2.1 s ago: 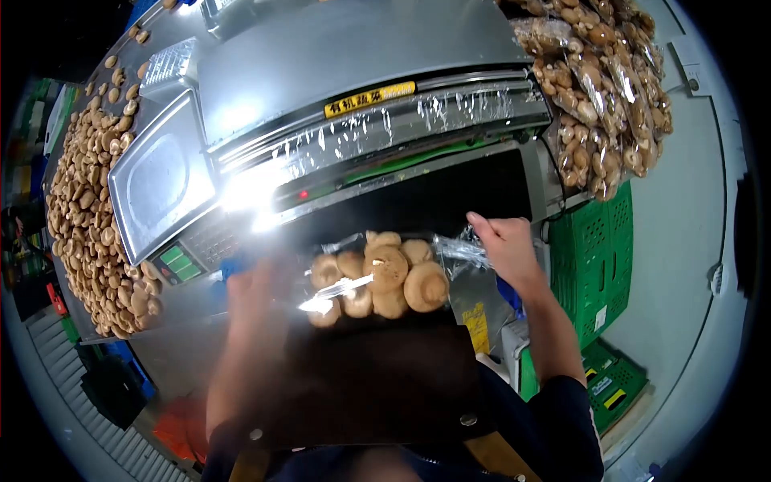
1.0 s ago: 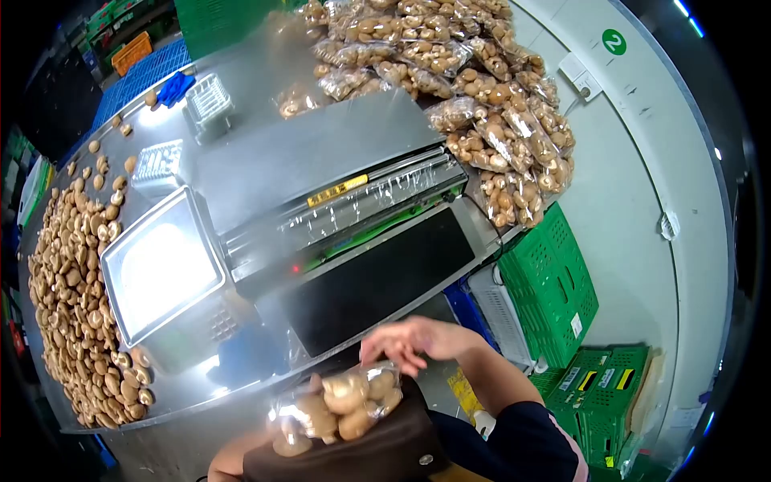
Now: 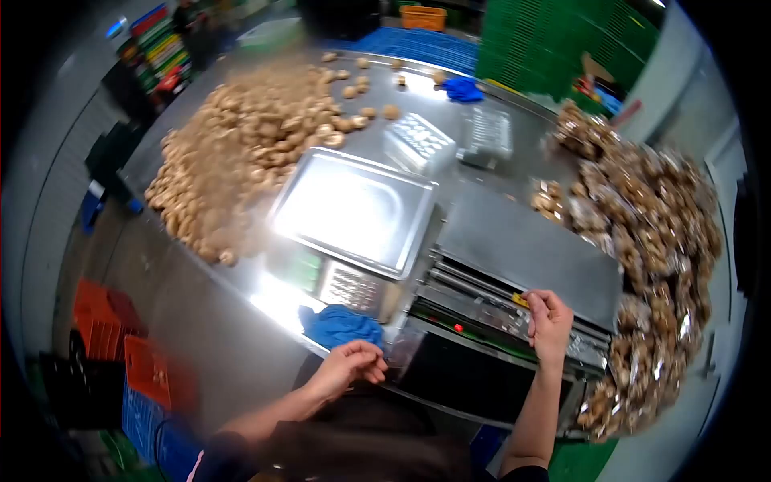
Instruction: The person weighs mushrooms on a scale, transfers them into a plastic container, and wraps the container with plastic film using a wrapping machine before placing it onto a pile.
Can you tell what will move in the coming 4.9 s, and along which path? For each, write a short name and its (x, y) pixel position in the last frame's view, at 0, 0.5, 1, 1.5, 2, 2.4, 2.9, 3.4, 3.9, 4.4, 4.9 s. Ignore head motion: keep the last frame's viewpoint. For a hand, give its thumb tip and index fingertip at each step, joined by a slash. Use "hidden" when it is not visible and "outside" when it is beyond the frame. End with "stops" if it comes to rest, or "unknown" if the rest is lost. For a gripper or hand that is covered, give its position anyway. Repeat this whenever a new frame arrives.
clear plastic mushroom tray: hidden hidden hidden hidden hidden (289, 163) (250, 271) (246, 273) (252, 226) (254, 217) (261, 198)
left hand: (370, 353)/(378, 353) (258, 258)/(262, 235) (256, 193)/(256, 182) (258, 209)/(255, 188) (223, 238)/(208, 219) (232, 232)/(210, 221) (227, 279)/(236, 281) (213, 277)/(225, 279) (228, 229)/(232, 224) (221, 228)/(224, 219) (223, 210)/(228, 197)
right hand: (532, 296)/(524, 300) (356, 235)/(362, 254) (370, 139)/(379, 129) (420, 162)/(431, 127) (434, 141)/(443, 125) (288, 160)/(297, 153) (242, 247)/(251, 235) (253, 257)/(262, 249) (265, 214)/(264, 212) (265, 217)/(262, 221) (276, 209)/(269, 214)

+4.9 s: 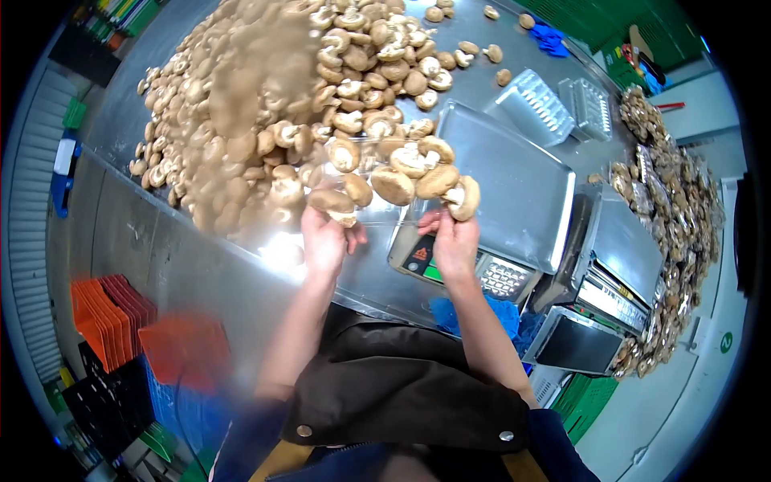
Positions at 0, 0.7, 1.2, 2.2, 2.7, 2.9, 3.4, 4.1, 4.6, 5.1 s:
clear plastic mushroom tray: (390, 176) (506, 211) (506, 210) (511, 203) stops
brown mushroom: (463, 199) (547, 241) (549, 242) (549, 242) (531, 244) (507, 223) (497, 219) stops
large brown mushroom: hidden hidden hidden hidden hidden hidden hidden (404, 239) (499, 197) (503, 200)
left hand: (343, 208)/(340, 181) (480, 226)/(466, 185) (475, 205)/(480, 174) (506, 210)/(505, 177) (496, 219)/(512, 191) (483, 214)/(503, 186) (328, 195)/(314, 168) (393, 249)/(385, 217) (468, 222)/(462, 195) (443, 213)/(437, 187)
right hand: (445, 208)/(429, 212) (519, 251)/(548, 219) (511, 247)/(547, 216) (548, 229)/(564, 207) (513, 255)/(537, 237) (496, 245)/(517, 226) (514, 251)/(520, 239) (467, 261)/(457, 233) (505, 215)/(521, 183) (567, 230)/(579, 215)

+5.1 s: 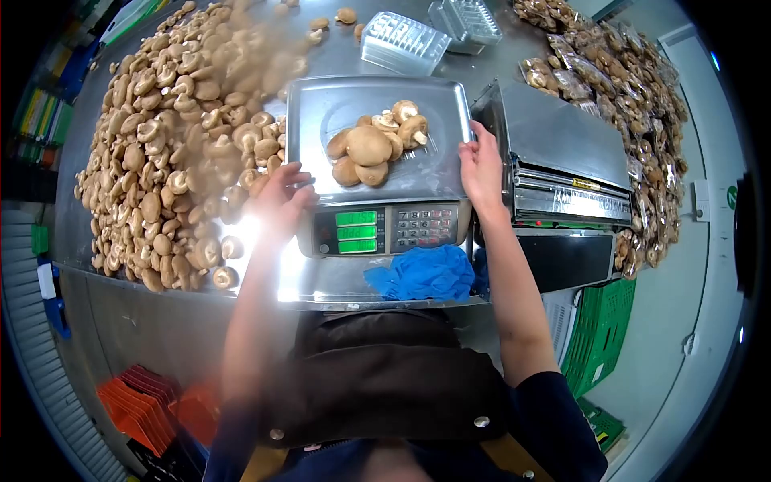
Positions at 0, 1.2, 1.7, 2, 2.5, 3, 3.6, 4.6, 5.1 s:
clear plastic mushroom tray: (377, 146) (590, 153) (591, 154) (591, 154) (591, 154) (604, 248) (552, 294) (568, 355) (589, 245)
sheet of plastic film: hidden hidden (603, 205) (609, 204) (589, 145) (616, 238) (567, 289) (585, 349) (600, 246)
brown mushroom: (372, 172) (588, 171) (595, 172) (595, 172) (595, 172) hidden hidden hidden hidden
large brown mushroom: (369, 146) (591, 149) (599, 152) (599, 152) (599, 152) (610, 262) (551, 296) (571, 360) (591, 237)
left hand: (306, 188)/(297, 166) (576, 156)/(566, 146) (562, 191)/(582, 180) (579, 214)/(585, 210) (578, 132)/(569, 112) (604, 219)/(597, 227) (530, 267)/(523, 287) (605, 331)/(598, 326) (575, 270)/(569, 273)
right hand: (465, 144)/(473, 122) (612, 172)/(614, 164) (633, 210)/(633, 196) (635, 216)/(632, 212) (615, 142)/(609, 137) (637, 224)/(629, 234) (601, 267)/(600, 287) (552, 295)/(538, 295) (626, 242)/(614, 254)

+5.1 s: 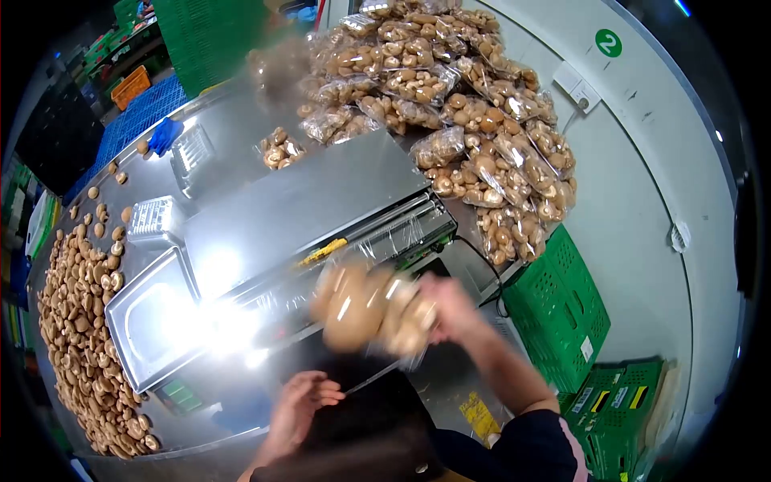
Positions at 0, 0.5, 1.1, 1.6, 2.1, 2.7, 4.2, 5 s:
clear plastic mushroom tray: hidden hidden hidden hidden hidden (106, 380) (118, 383) (145, 343)
left hand: (307, 379)/(323, 376) (266, 398)/(277, 393) (132, 448)/(121, 456) (106, 421)/(96, 426) (102, 428)/(98, 433) (107, 435)/(106, 424) (121, 406)/(119, 402) (136, 370)/(131, 360)
right hand: (422, 275)/(411, 303) (298, 283)/(306, 307) (153, 389)/(162, 394) (134, 249)/(124, 226) (148, 240)/(144, 207) (95, 366)/(95, 364) (122, 371)/(117, 361) (165, 332)/(160, 316)

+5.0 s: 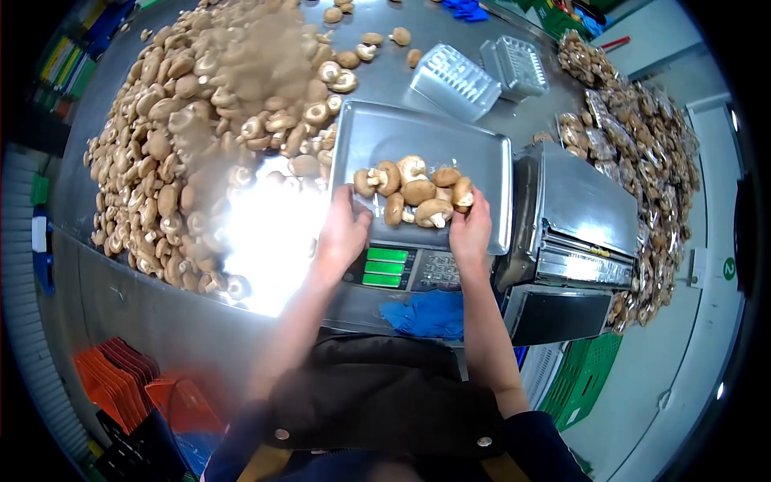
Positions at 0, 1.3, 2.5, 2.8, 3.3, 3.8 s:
white-stemmed mushroom: (434, 213) (437, 208) (467, 184) (451, 192) (422, 174) hidden
left hand: (366, 213)/(358, 193) (432, 221)/(416, 160) (437, 172)/(449, 154) (436, 170)/(448, 153) (278, 220)/(270, 204) (294, 263)/(290, 244)
right hand: (461, 206)/(469, 187) (432, 164)/(434, 141) (469, 200)/(485, 171) (453, 202)/(465, 175) (421, 183)/(433, 160) (370, 207)/(366, 187)

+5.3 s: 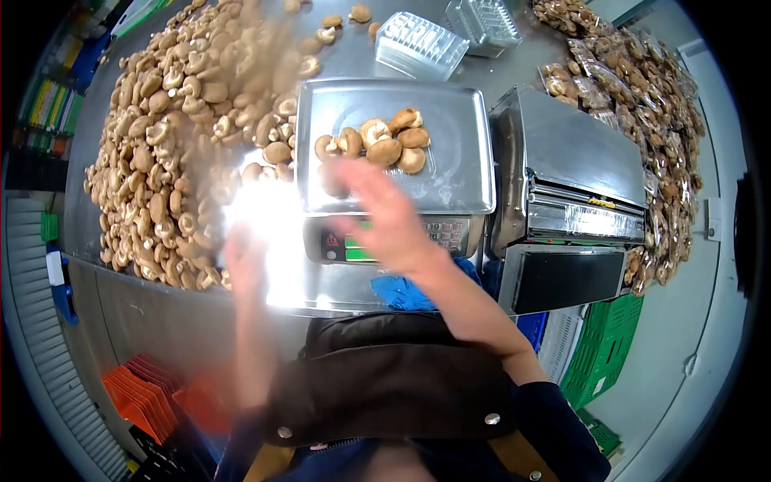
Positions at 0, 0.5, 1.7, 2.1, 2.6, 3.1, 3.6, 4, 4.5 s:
clear plastic mushroom tray: (372, 151) (374, 156) (606, 166) (606, 166) (606, 166) (618, 271) (573, 279) (515, 335) (570, 383)
sheet of plastic film: hidden hidden (612, 226) (613, 223) (602, 159) (623, 263) (577, 277) (518, 335) (574, 381)
white-stemmed mushroom: (375, 133) (377, 134) (616, 156) (616, 156) (616, 156) (633, 260) (588, 266) (529, 319) hidden
brown mushroom: (335, 178) (333, 177) (597, 174) (597, 174) (597, 174) (606, 291) (554, 291) (484, 347) hidden
left hand: (263, 227)/(261, 211) (319, 190)/(325, 166) (588, 185)/(594, 166) (584, 227)/(594, 221) (596, 146)/(575, 113) (620, 240)/(613, 253) (552, 257)/(538, 274) (472, 320)/(463, 339) (579, 356)/(576, 343)
right hand: (333, 216)/(336, 170) (433, 167)/(434, 146) (642, 207)/(644, 189) (642, 233)/(641, 227) (632, 156)/(633, 137) (644, 271)/(641, 264) (614, 269)/(605, 281) (560, 317)/(561, 331) (564, 364)/(557, 366)

